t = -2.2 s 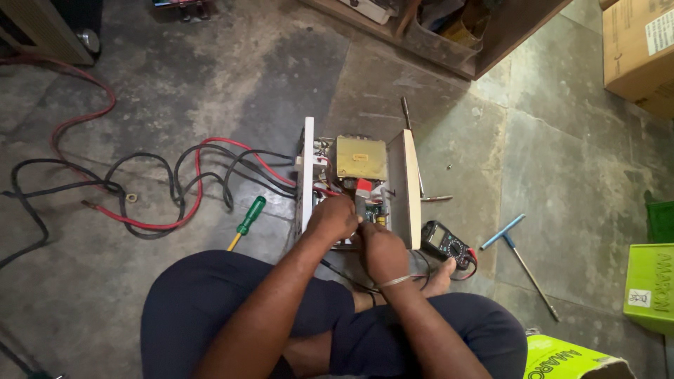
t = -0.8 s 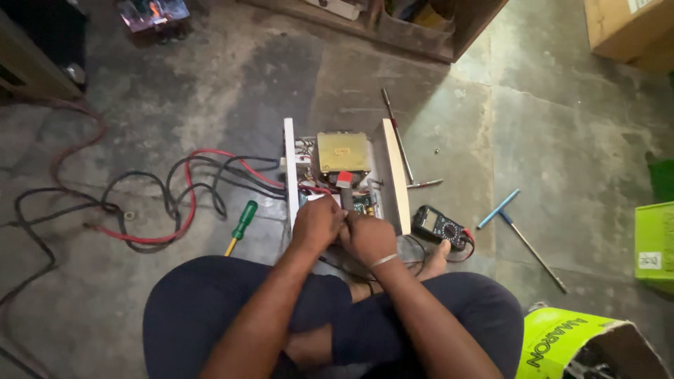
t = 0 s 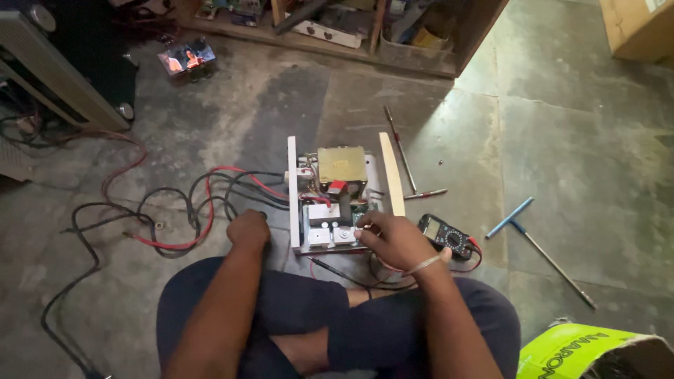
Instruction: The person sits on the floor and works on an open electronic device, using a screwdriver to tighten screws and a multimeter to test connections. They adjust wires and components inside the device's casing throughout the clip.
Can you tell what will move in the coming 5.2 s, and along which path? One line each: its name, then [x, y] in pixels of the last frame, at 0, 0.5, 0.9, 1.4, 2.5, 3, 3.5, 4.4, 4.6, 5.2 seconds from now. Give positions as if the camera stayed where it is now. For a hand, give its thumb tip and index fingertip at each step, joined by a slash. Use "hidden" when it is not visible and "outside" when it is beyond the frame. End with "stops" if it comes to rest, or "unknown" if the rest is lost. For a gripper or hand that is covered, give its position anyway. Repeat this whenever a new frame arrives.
green-handled screwdriver: [256, 218] [269, 194] [368, 238] [370, 200] [381, 191] [381, 184] [374, 186] [376, 190] [375, 192] [373, 183]
left hand: [261, 222]/[258, 223] [272, 204]/[268, 175] [370, 244]/[355, 223] [341, 229]/[349, 215] [349, 229]/[350, 224] [350, 230]/[351, 220] [346, 229]/[348, 220] [346, 229]/[348, 218] [344, 231]/[348, 221] [343, 232]/[345, 223]
right hand: [358, 234]/[362, 224] [354, 229]/[353, 212] [358, 246]/[355, 212] [355, 207]/[358, 179] [361, 200]/[361, 179] [348, 200]/[349, 190] [349, 206]/[342, 198] [353, 203]/[358, 197] [349, 209]/[347, 202] [347, 206]/[341, 195]

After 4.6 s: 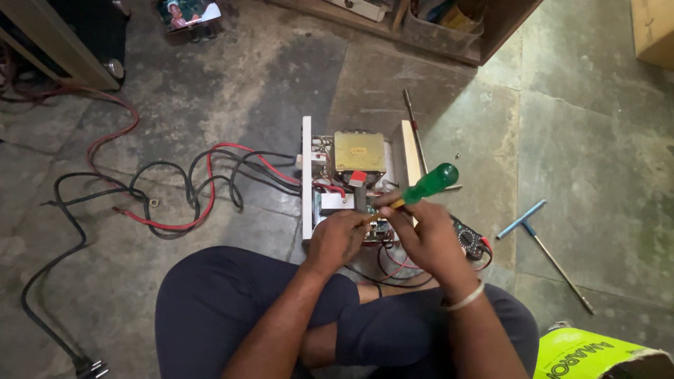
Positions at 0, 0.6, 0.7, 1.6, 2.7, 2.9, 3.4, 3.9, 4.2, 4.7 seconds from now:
green-handled screwdriver: [413, 195] [413, 186] [406, 190] [411, 181] [415, 185] [413, 185] [410, 187] [411, 183] [420, 197] [411, 195]
left hand: [365, 229]/[369, 218] [364, 229]/[365, 220] [360, 229]/[367, 216] [351, 229]/[364, 214] [360, 232]/[365, 215] [359, 232]/[364, 216] [368, 227]/[365, 220] stops
right hand: [382, 211]/[379, 202] [381, 209]/[374, 195] [380, 211]/[376, 199] [383, 202]/[384, 194] [379, 206]/[378, 198] [376, 205]/[377, 197] [374, 203]/[376, 183] [434, 152]/[415, 140] [472, 146]/[478, 133] [456, 143]/[444, 128]

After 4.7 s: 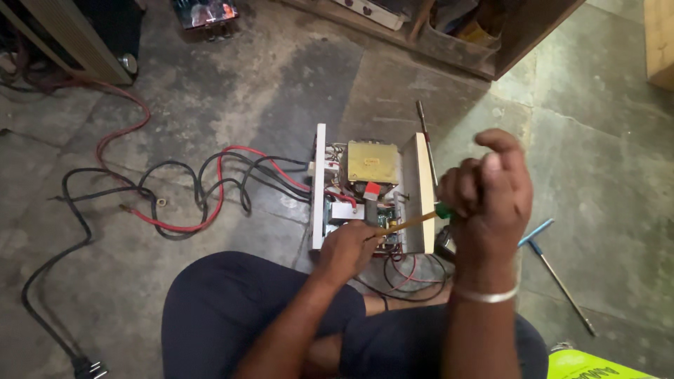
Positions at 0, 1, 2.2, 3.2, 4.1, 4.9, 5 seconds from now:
green-handled screwdriver: [439, 212] [413, 213] [426, 205] [394, 183] [375, 174] [370, 182] [374, 188]
left hand: [380, 240]/[382, 232] [374, 237]/[375, 229] [349, 216]/[358, 203] [345, 224]/[354, 201] [343, 234]/[353, 207] [349, 232]/[355, 207] [349, 233]/[355, 209]
right hand: [490, 163]/[477, 147] [481, 170]/[456, 186] [454, 199]/[424, 197] [425, 157]/[398, 166] [371, 154]/[361, 134] [374, 158]/[355, 153] [378, 150]/[358, 153]

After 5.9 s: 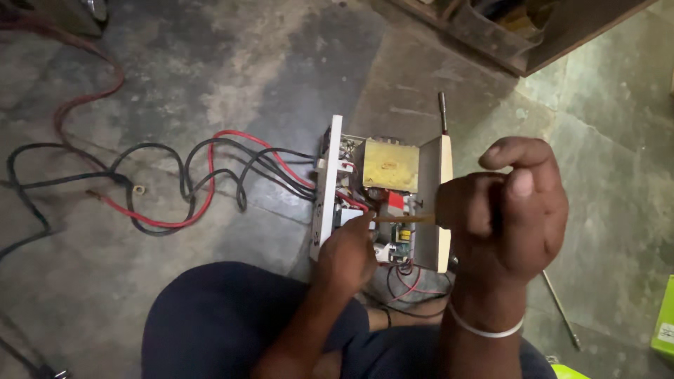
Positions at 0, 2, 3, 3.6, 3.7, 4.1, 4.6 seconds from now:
green-handled screwdriver: [430, 219] [389, 305] stops
red-sleeved metal strip lead: [395, 200] [395, 200] [399, 204] [394, 212] [390, 212] [383, 216] [388, 218]
small metal nut: [492, 180] [492, 180] [503, 176] [435, 250] [427, 246] [397, 255] hidden
left hand: [366, 236]/[369, 215] [353, 205]/[348, 202] [386, 211]/[366, 178] [382, 235]/[365, 188] [378, 241]/[363, 191] [363, 249]/[358, 200] [379, 232]/[375, 199]
right hand: [526, 180]/[491, 171] [483, 219]/[480, 214] [508, 172]/[507, 166] [448, 259]/[448, 246] [440, 258]/[439, 245] [410, 268]/[405, 254] [391, 278]/[383, 268]

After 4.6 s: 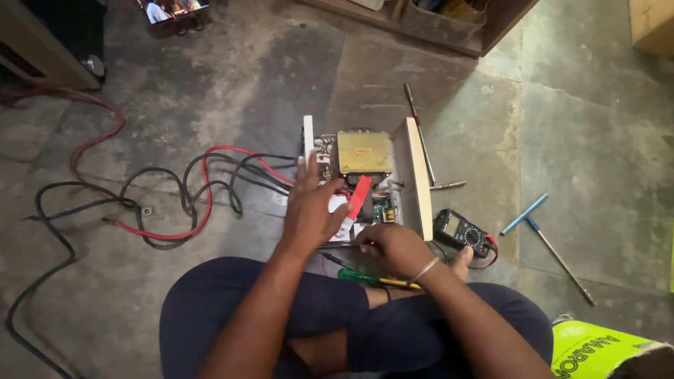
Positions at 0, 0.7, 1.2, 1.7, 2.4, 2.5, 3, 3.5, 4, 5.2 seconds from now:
red-sleeved metal strip lead: [359, 197] [359, 196] [357, 195] [356, 202] [357, 206] [357, 206] [352, 209] [351, 207] [357, 199] [364, 201]
left hand: [350, 210]/[341, 180] [349, 221]/[346, 204] [355, 210]/[353, 184] [353, 205]/[346, 207] [351, 209]/[345, 208] [350, 208]/[343, 209] [344, 212]/[339, 214] [353, 210]/[341, 212] [349, 210]/[335, 208] [357, 214]/[335, 194]
right hand: [367, 249]/[360, 242] [355, 249]/[350, 241] [365, 246]/[359, 237] [368, 195]/[367, 187] [362, 207]/[361, 182] [363, 207]/[361, 181] [361, 215]/[360, 200] [364, 204]/[362, 189] [371, 181]/[374, 196] [366, 187]/[382, 204]

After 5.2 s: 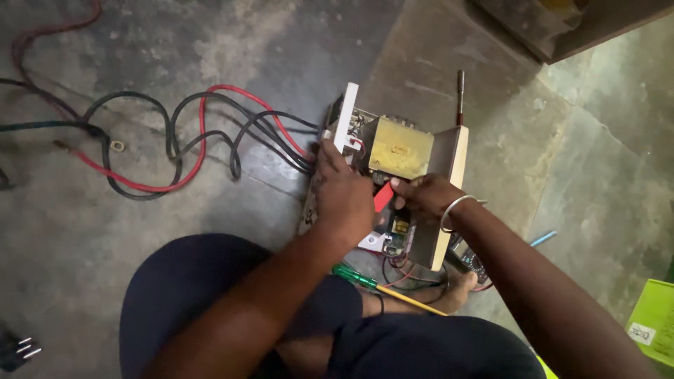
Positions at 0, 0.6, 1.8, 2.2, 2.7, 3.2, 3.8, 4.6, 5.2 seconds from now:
left hand: [380, 218]/[360, 185] [376, 218]/[354, 187] [369, 214]/[345, 174] [366, 180]/[350, 163] [361, 187]/[351, 172] [363, 181]/[351, 164] [363, 193]/[353, 175] stops
right hand: [392, 181]/[403, 205] [392, 181]/[402, 202] [407, 228]/[401, 221] [366, 247]/[358, 239] [348, 239]/[348, 230] [352, 242]/[349, 229] [360, 236]/[359, 228] [351, 242]/[351, 229] [346, 239]/[352, 230]

